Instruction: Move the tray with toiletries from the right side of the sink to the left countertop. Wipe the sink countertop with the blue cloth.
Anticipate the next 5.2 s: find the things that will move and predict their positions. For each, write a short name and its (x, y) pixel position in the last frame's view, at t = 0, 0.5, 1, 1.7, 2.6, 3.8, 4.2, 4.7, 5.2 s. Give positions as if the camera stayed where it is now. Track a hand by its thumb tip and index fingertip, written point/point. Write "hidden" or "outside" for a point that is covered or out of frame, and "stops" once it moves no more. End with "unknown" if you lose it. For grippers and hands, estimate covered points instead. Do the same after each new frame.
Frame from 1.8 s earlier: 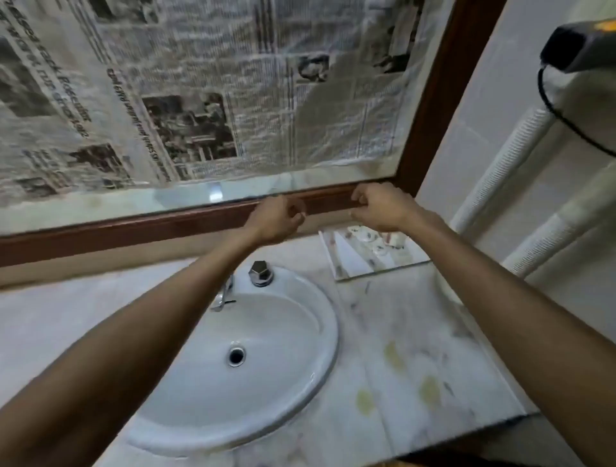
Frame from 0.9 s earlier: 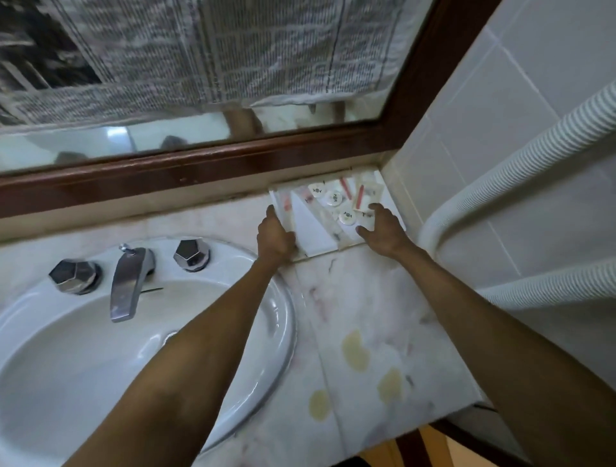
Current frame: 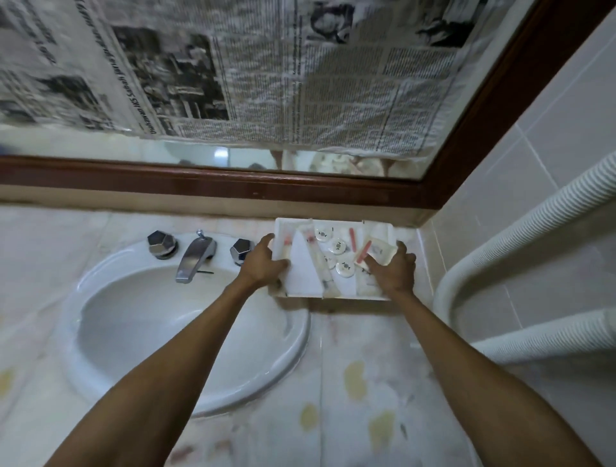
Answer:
white tray with toiletries: (334, 259) (210, 288) outside outside outside outside outside stops
left hand: (286, 261)/(271, 235) (147, 296)/(125, 269) outside outside outside outside outside outside outside
right hand: (364, 258)/(397, 244) (252, 277)/(295, 249) outside/(56, 321) outside outside outside outside outside/(9, 219) (3, 236)/(29, 224)

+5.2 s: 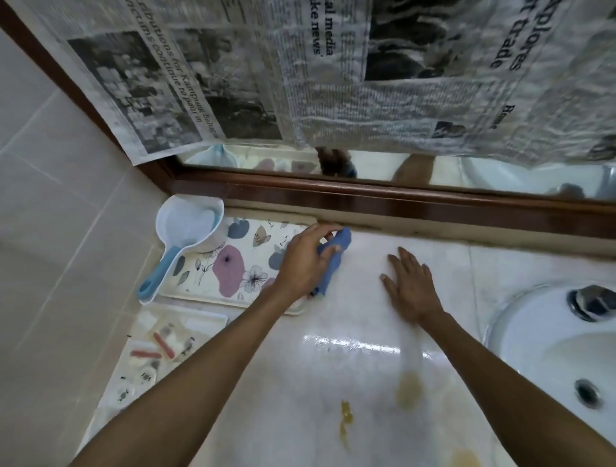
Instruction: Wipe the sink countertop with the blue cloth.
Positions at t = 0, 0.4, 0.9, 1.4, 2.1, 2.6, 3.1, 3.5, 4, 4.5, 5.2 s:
folded blue cloth: (329, 260) (372, 276) (360, 257) (375, 264) (423, 298) (372, 333) (380, 344) (408, 374) (448, 384) (396, 380) (307, 402)
left hand: (336, 245)/(340, 228) (368, 261)/(361, 241) (379, 257)/(365, 237) (395, 271)/(395, 249) (440, 314)/(451, 291) (392, 343)/(398, 318) (400, 351)/(404, 323) (429, 390)/(438, 360) (475, 410)/(482, 378) (421, 393)/(425, 362) (329, 410)/(332, 377)
right hand: (386, 274)/(392, 257) (445, 284)/(451, 271) (485, 299)/(490, 286) (495, 301)/(495, 291) (507, 319)/(504, 307) (522, 342)/(521, 328) (521, 341)/(522, 327) (521, 342)/(523, 325) (521, 341)/(523, 324) (511, 341)/(522, 326) (391, 355)/(400, 327)

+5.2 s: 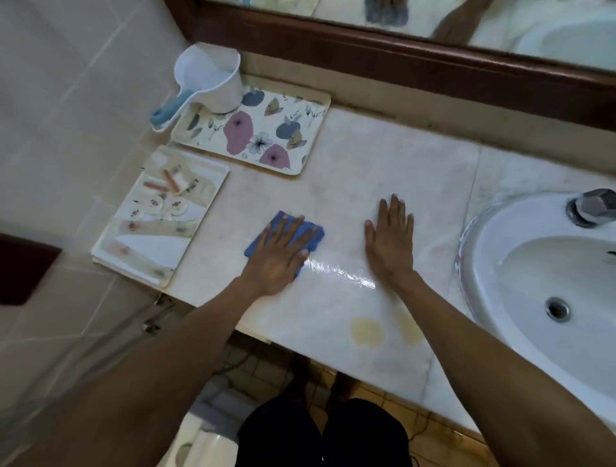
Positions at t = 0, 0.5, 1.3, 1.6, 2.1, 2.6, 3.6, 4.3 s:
folded blue cloth: (285, 242) (262, 247) (288, 218) (255, 265) (216, 295) (274, 297) (320, 284) (380, 357)
left hand: (303, 250)/(312, 227) (280, 254)/(287, 229) (308, 220)/(304, 196) (273, 274)/(279, 249) (238, 303)/(238, 274) (301, 308)/(297, 277) (338, 292)/(344, 266) (402, 373)/(406, 339)
right hand: (371, 222)/(387, 203) (371, 225)/(386, 206) (355, 233)/(362, 215) (339, 236)/(342, 219) (292, 251)/(299, 227) (328, 267)/(328, 242) (521, 329)/(528, 336) (527, 339)/(523, 336)

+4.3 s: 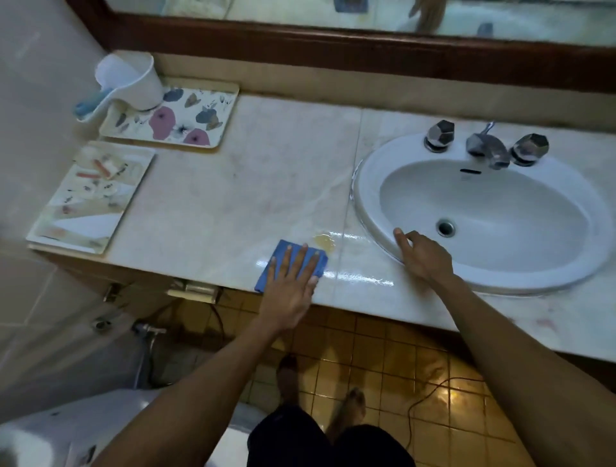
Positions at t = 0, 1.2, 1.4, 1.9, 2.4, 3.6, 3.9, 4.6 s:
folded blue cloth: (292, 269) (364, 268) (358, 293) (351, 247) (368, 274) (594, 321) outside outside
left hand: (310, 277)/(311, 251) (387, 275)/(382, 248) (376, 309)/(384, 282) (374, 246)/(357, 222) (384, 293)/(392, 267) outside/(611, 297) outside outside
right hand: (398, 230)/(405, 239) (443, 259)/(439, 262) (443, 261)/(441, 259) (441, 261)/(440, 255) (475, 271)/(467, 266) outside outside outside

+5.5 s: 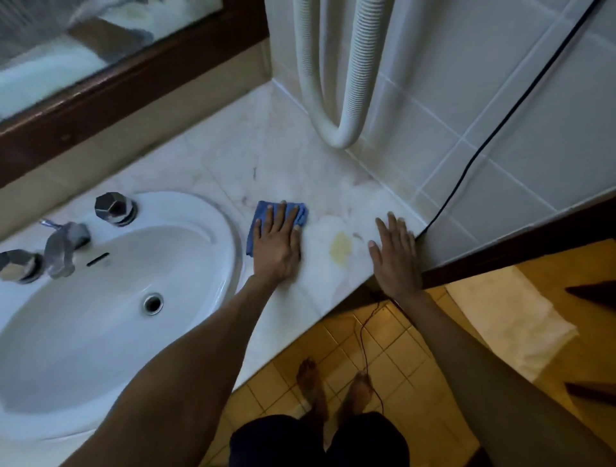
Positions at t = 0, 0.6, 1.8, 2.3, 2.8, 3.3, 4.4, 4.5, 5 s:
folded blue cloth: (276, 228) (299, 232) (357, 208) (266, 220) (269, 209) (239, 185) (211, 128) (227, 119) (260, 106)
left hand: (295, 228)/(294, 207) (324, 236)/(318, 211) (382, 210)/(377, 188) (287, 214)/(275, 194) (290, 207)/(281, 187) (257, 178)/(242, 162) (228, 123)/(220, 109) (246, 113)/(237, 99) (275, 113)/(284, 100)
right hand: (373, 243)/(380, 221) (395, 251)/(396, 229) (425, 259)/(427, 231) (364, 236)/(367, 215) (322, 198)/(330, 179) (282, 158)/(291, 142) (280, 153)/(289, 137) stops

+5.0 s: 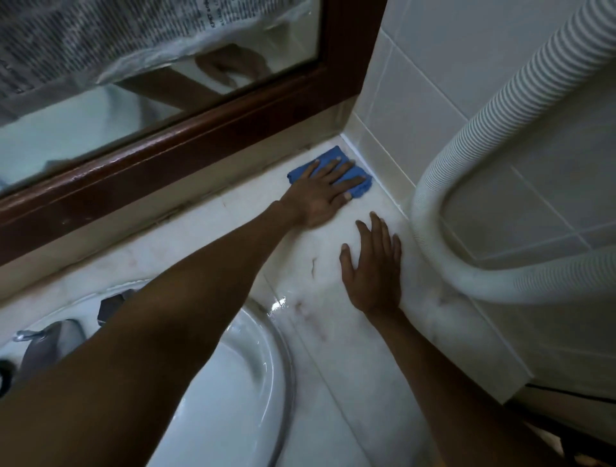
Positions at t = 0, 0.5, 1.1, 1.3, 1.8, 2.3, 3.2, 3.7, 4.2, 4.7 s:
folded blue cloth: (329, 175) (336, 172) (291, 181) (275, 210) (321, 332) outside outside outside outside outside
left hand: (349, 190)/(360, 172) (358, 184)/(369, 168) (313, 191)/(321, 171) (304, 217)/(301, 191) (353, 347)/(344, 310) outside outside outside outside outside
right hand: (350, 246)/(363, 223) (348, 246)/(363, 223) (350, 247)/(362, 225) (350, 248)/(362, 226) (383, 320)/(385, 290) (369, 417)/(362, 383) outside outside outside outside

